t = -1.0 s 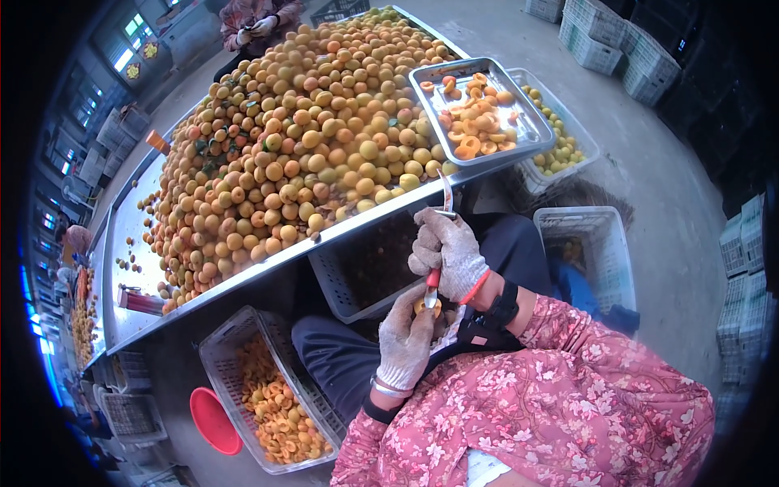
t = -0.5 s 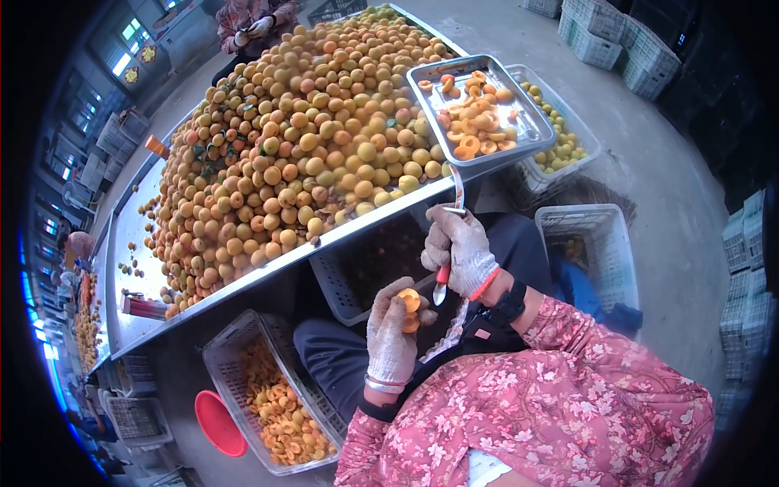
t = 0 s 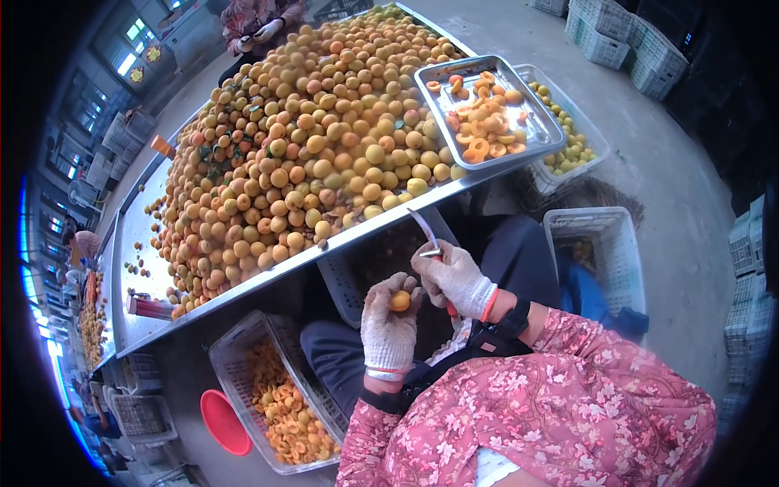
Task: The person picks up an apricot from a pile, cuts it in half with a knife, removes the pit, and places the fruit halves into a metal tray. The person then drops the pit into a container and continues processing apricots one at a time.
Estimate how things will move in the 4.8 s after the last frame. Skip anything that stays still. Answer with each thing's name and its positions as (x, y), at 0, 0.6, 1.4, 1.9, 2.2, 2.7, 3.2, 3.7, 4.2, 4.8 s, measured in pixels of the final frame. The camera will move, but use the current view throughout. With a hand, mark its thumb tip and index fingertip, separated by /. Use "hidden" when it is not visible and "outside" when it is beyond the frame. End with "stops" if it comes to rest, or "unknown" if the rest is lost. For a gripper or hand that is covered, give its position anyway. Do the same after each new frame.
red-handled pitting knife: (436, 258) (440, 255) (502, 201) (451, 256) (448, 248) (435, 256) (435, 240) (385, 278) (384, 304) (397, 304)
split orange apricot: (399, 301) (419, 259) hidden hidden hidden hidden hidden hidden hidden hidden
whole yellow-orange apricot: hidden hidden hidden hidden hidden hidden (379, 237) (364, 294) (374, 312) (381, 317)
left hand: (387, 293)/(389, 278) (404, 254)/(410, 234) (382, 202)/(376, 193) (386, 188)/(373, 180) (390, 186)/(379, 180) (368, 186)/(364, 182) (355, 232)/(376, 225) (330, 287)/(368, 274) (337, 304)/(377, 291) (346, 303)/(381, 300)
right hand: (414, 259)/(418, 261) (415, 255)/(418, 253) (484, 171)/(483, 181) (442, 243)/(431, 258) (441, 244)/(432, 261) (434, 251)/(435, 275) (429, 237)/(429, 254) (386, 298)/(395, 295) (391, 321)/(395, 312) (397, 322)/(402, 320)

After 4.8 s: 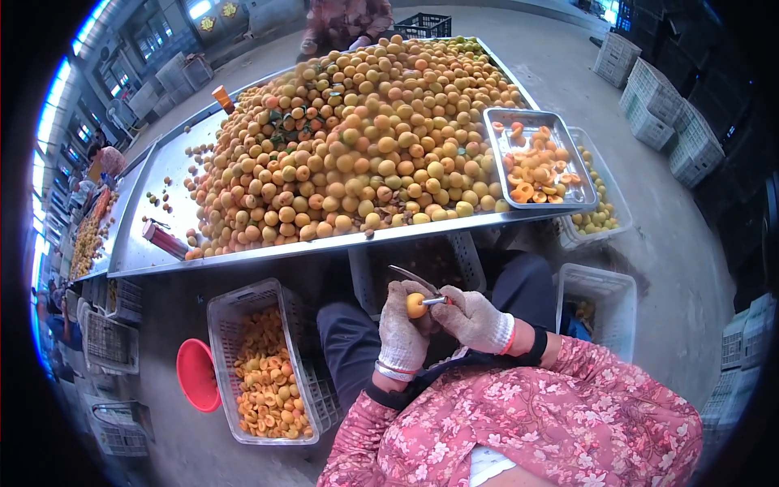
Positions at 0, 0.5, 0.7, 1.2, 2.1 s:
whole yellow-orange apricot: (416, 306) (431, 303) (431, 299) (430, 295) (429, 288)
left hand: (390, 284)/(420, 291) (412, 289)/(435, 293) (417, 288)/(436, 290) (415, 288)/(423, 287) (412, 279)/(429, 274)
right hand: (433, 311)/(435, 312) (443, 309)/(445, 307) (442, 307)/(451, 309) (437, 297)/(433, 311) (451, 300)/(452, 329)

